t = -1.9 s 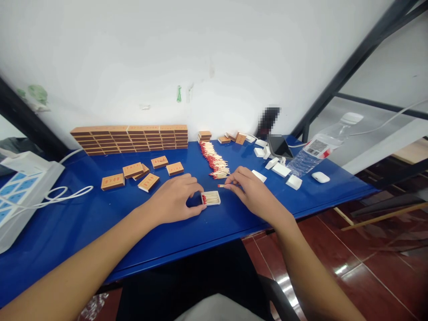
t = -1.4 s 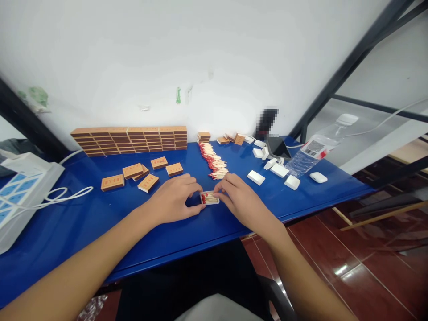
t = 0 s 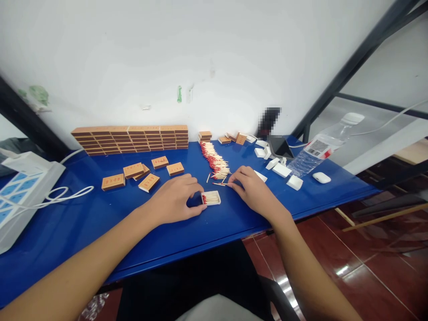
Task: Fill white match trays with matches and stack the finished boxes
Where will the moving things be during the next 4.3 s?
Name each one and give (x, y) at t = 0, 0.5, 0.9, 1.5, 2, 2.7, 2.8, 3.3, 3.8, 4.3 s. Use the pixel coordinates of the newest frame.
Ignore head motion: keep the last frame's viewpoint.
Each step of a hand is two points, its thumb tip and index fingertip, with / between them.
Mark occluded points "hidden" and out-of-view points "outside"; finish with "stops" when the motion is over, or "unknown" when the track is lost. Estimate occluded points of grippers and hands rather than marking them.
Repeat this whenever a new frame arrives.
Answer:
small bunch of red-tipped matches: hidden hidden hidden (227, 181) (227, 184) (224, 188) (217, 191) (213, 197) hidden hidden
right hand: (231, 183)/(229, 186) (229, 178)/(224, 181) (229, 178)/(228, 182) (228, 180)/(229, 184) (232, 183)/(233, 186) (230, 186)/(230, 190) (224, 190)/(224, 194) (221, 194)/(220, 196) (216, 191)/(219, 193) (217, 186)/(221, 193)

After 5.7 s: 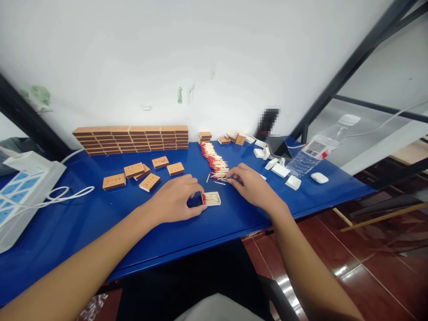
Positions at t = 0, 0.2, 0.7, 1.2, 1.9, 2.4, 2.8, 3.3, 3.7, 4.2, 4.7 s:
small bunch of red-tipped matches: (220, 183) (221, 183) (221, 184) (218, 184) (224, 186) (222, 186) (224, 188) (222, 188) (221, 187) (211, 195) (211, 197)
right hand: (230, 179)/(227, 180) (231, 180)/(230, 182) (229, 181)/(230, 185) (223, 183)/(224, 186) (230, 180)/(230, 185) (225, 184)/(227, 188) (228, 183)/(229, 188) (229, 187)/(227, 190) (227, 186)/(228, 191) (217, 194)/(217, 198) (216, 196)/(212, 198)

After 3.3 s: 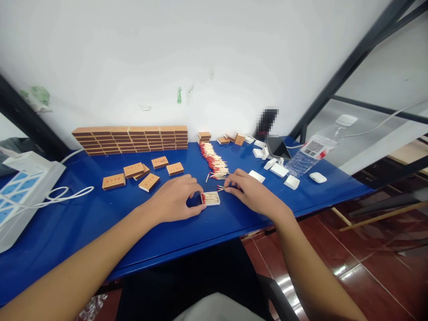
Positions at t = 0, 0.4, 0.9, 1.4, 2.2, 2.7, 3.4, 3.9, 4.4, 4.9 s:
small bunch of red-tipped matches: (221, 188) (220, 187) (210, 194) (210, 196) hidden hidden hidden hidden hidden hidden
small bunch of red-tipped matches: hidden hidden hidden hidden hidden (219, 179) (220, 183) (209, 195) hidden hidden
right hand: (228, 187)/(226, 189) (226, 185)/(227, 190) (216, 193)/(216, 197) (215, 196)/(211, 198) (228, 180)/(224, 180) (226, 179)/(221, 179) (225, 181)/(226, 184) (214, 196)/(215, 198) (224, 180)/(221, 181) (224, 180)/(218, 177)

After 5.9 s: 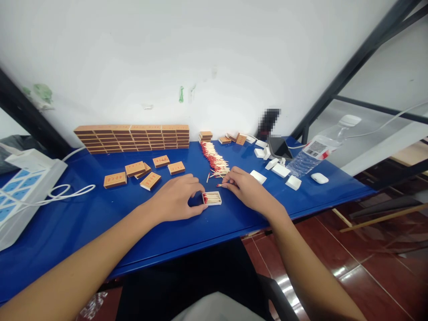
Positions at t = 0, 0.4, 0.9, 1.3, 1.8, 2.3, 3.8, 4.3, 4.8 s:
small bunch of red-tipped matches: (221, 185) (212, 194) (212, 196) (212, 195) (212, 196) (212, 197) hidden hidden hidden
right hand: (225, 183)/(224, 187) (220, 192)/(218, 196) (217, 198)/(216, 200) (220, 197)/(220, 200) (217, 195)/(217, 197) (218, 197)/(219, 200) (208, 170)/(206, 164) (190, 172)/(189, 165) (168, 168)/(164, 157)

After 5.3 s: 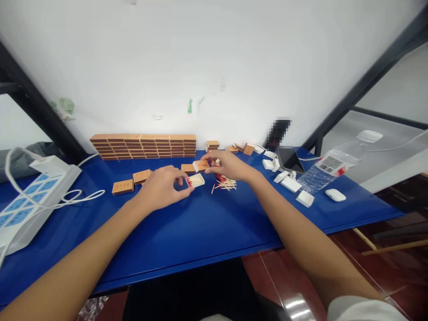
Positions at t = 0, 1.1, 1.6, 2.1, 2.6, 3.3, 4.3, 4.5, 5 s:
white match tray: (196, 180) (208, 203) (210, 206) (204, 191) (192, 176) (191, 177) hidden hidden hidden
brown matchbox sleeve: (156, 190) (156, 190) (156, 190) (192, 164) (206, 173) (204, 174) (195, 186) (195, 176) (198, 167)
brown matchbox: (201, 165) (188, 165) (181, 165) (183, 161) stops
left hand: (193, 189)/(189, 185) (205, 210)/(200, 204) (205, 212)/(202, 205) (199, 198)/(195, 194) (189, 183)/(186, 179) (189, 184)/(188, 177) (198, 195)/(193, 186) (197, 187)/(193, 179) (186, 175)/(183, 165)
right hand: (205, 171)/(201, 163) (192, 173)/(190, 161) (181, 176)/(172, 168) (197, 173)/(195, 164) (210, 181)/(207, 171) (208, 182)/(203, 169) (201, 189)/(192, 177) (201, 183)/(194, 169) (202, 174)/(201, 163)

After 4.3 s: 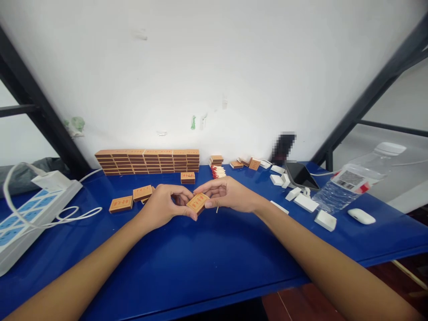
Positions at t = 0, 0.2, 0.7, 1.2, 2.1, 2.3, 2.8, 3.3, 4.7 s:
white match tray: (280, 208) (280, 208) (280, 208) (280, 208) (280, 208) (279, 207) (242, 213) (199, 214) (202, 219)
brown matchbox sleeve: (197, 203) (198, 192) (201, 183) (195, 180) stops
left hand: (201, 214)/(196, 204) (200, 204)/(196, 195) (189, 190)/(186, 180) (180, 187)/(176, 184) (200, 204)/(203, 199) (204, 207)/(206, 201) (210, 213)/(211, 205) (203, 222)/(198, 207) (192, 226)/(199, 215)
right hand: (205, 207)/(195, 193) (204, 200)/(197, 185) (206, 189)/(205, 178) (198, 186)/(198, 177) (252, 174)/(259, 170) (264, 209)/(272, 196) (233, 209)/(232, 207) (207, 201)/(203, 203) (238, 195)/(239, 194)

